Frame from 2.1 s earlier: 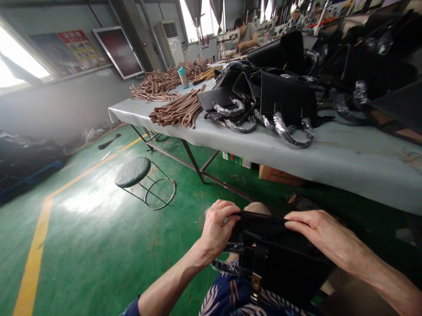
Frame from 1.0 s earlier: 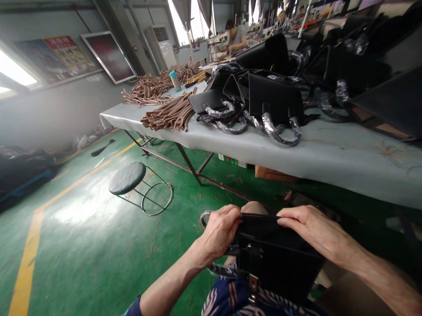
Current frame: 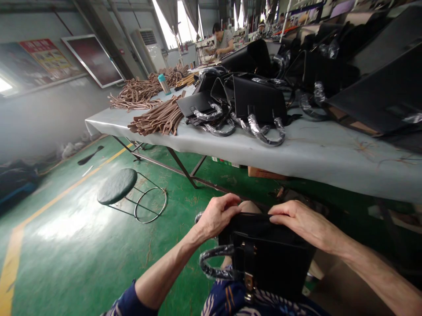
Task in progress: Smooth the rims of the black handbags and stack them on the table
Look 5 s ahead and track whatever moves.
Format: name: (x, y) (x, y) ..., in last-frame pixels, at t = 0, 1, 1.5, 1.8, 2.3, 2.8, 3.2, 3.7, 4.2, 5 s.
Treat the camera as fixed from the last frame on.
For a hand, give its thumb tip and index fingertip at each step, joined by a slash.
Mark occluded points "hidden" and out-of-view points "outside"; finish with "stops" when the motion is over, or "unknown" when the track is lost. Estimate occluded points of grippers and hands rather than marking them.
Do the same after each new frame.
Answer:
black handbag with plastic-wrapped handles: (268, 256) (269, 256) (266, 257) (267, 256) (265, 257) (264, 258) (263, 259) (277, 274) (271, 259) (272, 262)
left hand: (241, 209)/(244, 208) (250, 215)/(242, 227) (245, 212)/(242, 224) (228, 213)/(233, 218) (235, 218)/(236, 226) (234, 219)/(236, 227) (232, 221)/(236, 227) (242, 222)/(240, 234) (236, 220)/(233, 234) (240, 225)/(239, 238)
right hand: (271, 218)/(274, 230) (264, 219)/(254, 221) (254, 218)/(256, 228) (254, 216)/(257, 226) (248, 217)/(251, 228) (246, 218)/(249, 231) (242, 219)/(243, 228) (246, 224)/(251, 232) (278, 221)/(288, 234) (291, 224)/(306, 240)

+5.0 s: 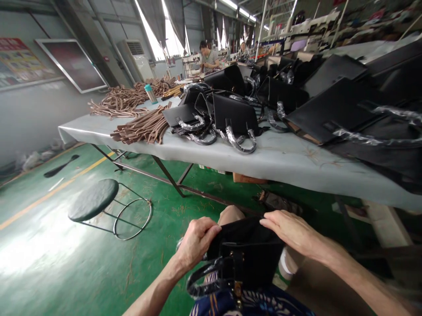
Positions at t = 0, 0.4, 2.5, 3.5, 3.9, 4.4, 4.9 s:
black handbag with plastic-wrapped handles: (247, 256) (242, 257) (229, 241) (226, 238) (229, 258) (231, 257) (239, 240)
left hand: (219, 225)/(219, 238) (233, 235)/(229, 231) (204, 238)/(214, 226) (202, 246)/(213, 227) (205, 238)/(219, 216) (222, 241)/(221, 235) (221, 221)/(217, 225)
right hand: (262, 220)/(274, 233) (258, 220)/(271, 237) (278, 251)/(273, 262) (258, 232)/(242, 227) (246, 269)/(239, 281) (240, 265)/(232, 255) (263, 233)/(263, 215)

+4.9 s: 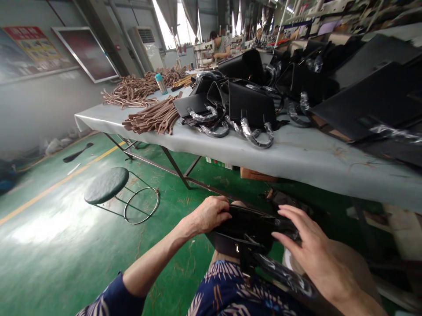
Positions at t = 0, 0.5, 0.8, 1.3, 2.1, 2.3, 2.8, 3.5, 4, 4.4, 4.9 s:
black handbag with plastic-wrapped handles: (249, 237) (241, 234) (244, 245) (246, 247) (245, 246) (245, 246) (247, 246) (247, 247) (247, 248) (246, 254) (277, 241)
left hand: (231, 217)/(226, 220) (227, 210)/(218, 208) (231, 217)/(224, 217) (229, 214)/(225, 216) (230, 214)/(227, 217) (230, 214)/(227, 217) (229, 212)/(227, 216) (233, 214)/(231, 217) (232, 216)/(232, 219) (236, 218)/(233, 217) (261, 211)/(237, 181)
right hand: (276, 233)/(277, 215) (266, 209)/(266, 213) (271, 218)/(269, 224) (274, 220)/(265, 214) (263, 214)/(259, 216) (262, 214)/(258, 215) (261, 213)/(259, 218) (254, 213)/(255, 221) (246, 215)/(250, 223) (241, 214)/(243, 223) (278, 194)/(272, 192)

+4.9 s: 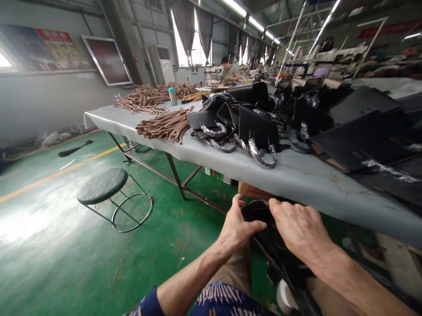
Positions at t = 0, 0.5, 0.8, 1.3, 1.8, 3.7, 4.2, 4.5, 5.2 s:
black handbag with plastic-wrapped handles: (280, 259) (277, 269) (276, 277) (273, 278) (270, 276) (274, 259) (261, 236) (239, 259) (238, 274)
left hand: (265, 227)/(241, 196) (227, 223)/(247, 218) (236, 241)/(248, 232) (238, 232)/(247, 231) (239, 231)/(246, 230) (241, 212)/(234, 201) (243, 222)/(252, 204) (224, 236)/(234, 227) (240, 234)/(240, 234)
right hand: (283, 212)/(276, 210) (271, 220)/(278, 231) (263, 230)/(270, 244) (259, 233)/(263, 236) (252, 226)/(256, 233) (259, 205)/(264, 212) (275, 201)/(283, 209) (266, 228)/(278, 242) (260, 238)/(267, 248)

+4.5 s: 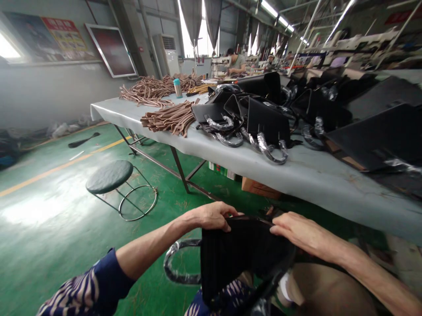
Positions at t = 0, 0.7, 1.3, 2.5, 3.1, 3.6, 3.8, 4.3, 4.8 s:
black handbag with plastic-wrapped handles: (244, 255) (243, 270) (243, 275) (240, 267) stops
left hand: (229, 231)/(240, 223) (246, 230)/(246, 230) (257, 244)/(258, 246) (248, 226)/(244, 229) (250, 227)/(246, 228) (251, 228)/(246, 230) (251, 227)/(247, 230) (252, 228)/(253, 227) (252, 227)/(252, 225)
right hand: (274, 226)/(286, 240) (266, 235)/(274, 246) (266, 235)/(273, 243) (262, 234)/(272, 242) (264, 236)/(271, 240) (259, 229)/(265, 238) (260, 228)/(266, 239) (259, 229)/(262, 238) (261, 243)/(256, 230)

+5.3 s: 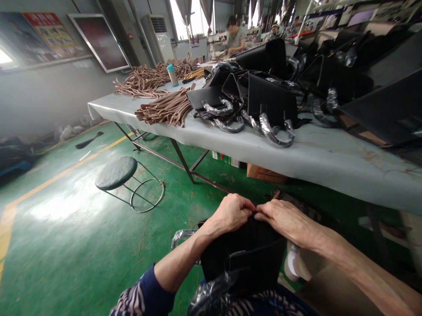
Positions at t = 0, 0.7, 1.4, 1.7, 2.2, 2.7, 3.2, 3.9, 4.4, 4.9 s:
left hand: (248, 213)/(258, 216) (227, 200)/(229, 210) (224, 227)/(225, 217) (226, 223)/(229, 214) (224, 217)/(227, 216) (224, 218)/(227, 219) (225, 220)/(228, 220) (227, 221)/(229, 222) (230, 222)/(232, 223) (220, 234)/(219, 218)
right hand: (258, 216)/(261, 221) (256, 214)/(256, 224) (254, 213)/(264, 225) (256, 213)/(265, 225) (255, 214)/(264, 226) (261, 220)/(263, 228) (258, 217)/(245, 218) (253, 220)/(253, 228) (247, 218)/(247, 227) (238, 219)/(240, 228)

